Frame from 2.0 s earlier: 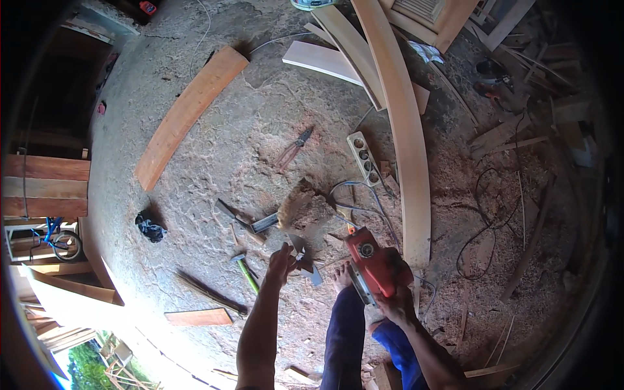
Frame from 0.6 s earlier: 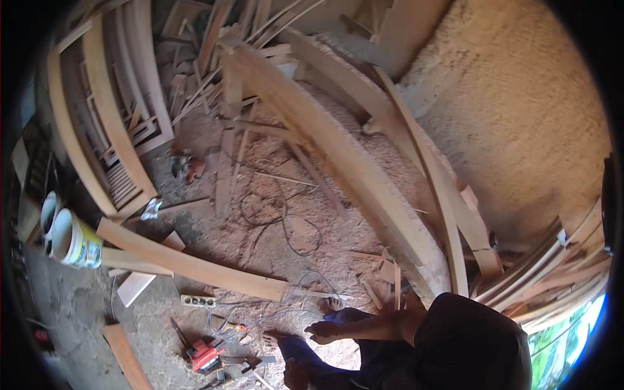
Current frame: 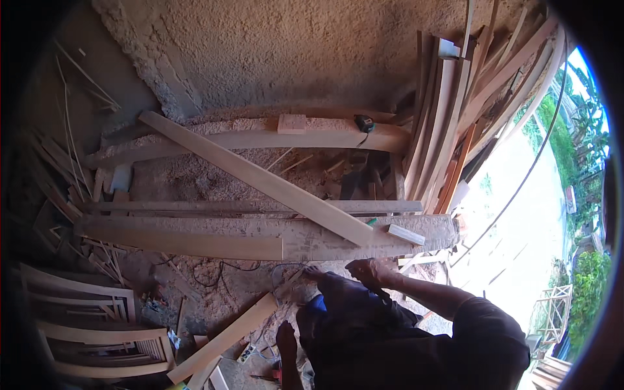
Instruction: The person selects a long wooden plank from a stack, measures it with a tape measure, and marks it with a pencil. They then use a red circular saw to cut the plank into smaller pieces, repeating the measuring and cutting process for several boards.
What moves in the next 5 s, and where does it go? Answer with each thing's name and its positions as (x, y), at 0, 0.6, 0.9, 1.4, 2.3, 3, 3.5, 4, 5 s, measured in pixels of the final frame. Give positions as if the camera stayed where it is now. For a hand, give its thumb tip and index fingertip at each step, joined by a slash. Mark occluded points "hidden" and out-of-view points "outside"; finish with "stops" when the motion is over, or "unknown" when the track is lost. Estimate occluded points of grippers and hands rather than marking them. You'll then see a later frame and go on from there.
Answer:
black and green tape measure: (364, 124) (364, 124) (364, 124) (365, 124) (333, 156) (297, 270) (293, 281) stops
green pencil: (371, 223) (361, 217) (372, 217) (376, 106) (333, 134) (289, 237) (284, 229) (283, 235) (317, 240)
long wooden plank: (190, 244) (190, 244) (190, 244) (190, 244) (171, 242) (189, 244) stops
left hand: (288, 326)/(290, 325) (326, 259)/(315, 244) (362, 237)/(364, 216) (350, 242)/(334, 217) (265, 237)/(241, 253) (309, 267)/(297, 264) (290, 268)/(290, 271) stops
right hand: (352, 272)/(348, 268) (375, 225)/(359, 220) (384, 218)/(378, 215) (376, 124)/(375, 112) (334, 173)/(331, 148) (310, 260)/(298, 255) (291, 245)/(286, 242) (293, 250)/(290, 247) (315, 249)/(308, 244)

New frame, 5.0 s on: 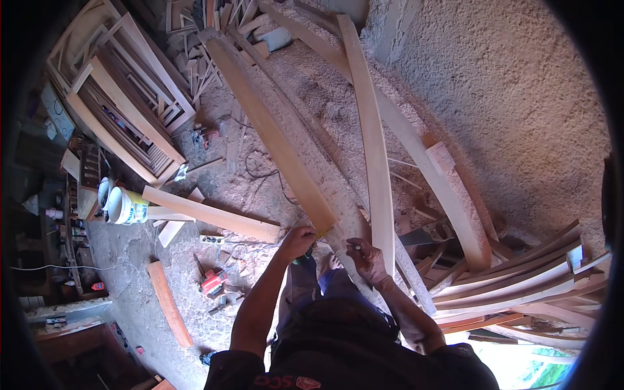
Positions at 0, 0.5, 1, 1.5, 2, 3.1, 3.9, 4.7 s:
right hand: (348, 252)/(348, 243) (343, 251)/(343, 243) (344, 249)/(345, 243) (345, 249)/(345, 243) (344, 250)/(345, 246) (344, 250)/(344, 245) (344, 250)/(343, 246) (338, 254)/(337, 250)

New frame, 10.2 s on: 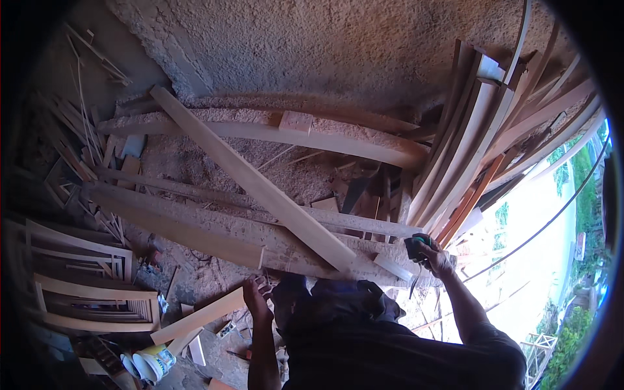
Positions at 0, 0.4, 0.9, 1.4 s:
black and green tape measure: (417, 248) (428, 263) (433, 259) hidden
long wooden plank: (175, 229) (175, 229) (175, 228) (160, 228)
left hand: (251, 279)/(255, 274) (238, 269)/(234, 265) (235, 244)/(210, 254) (246, 236)/(216, 247)
right hand: (417, 247)/(412, 241) (434, 258)/(433, 248) (408, 258)/(406, 254) (398, 251)/(399, 244)

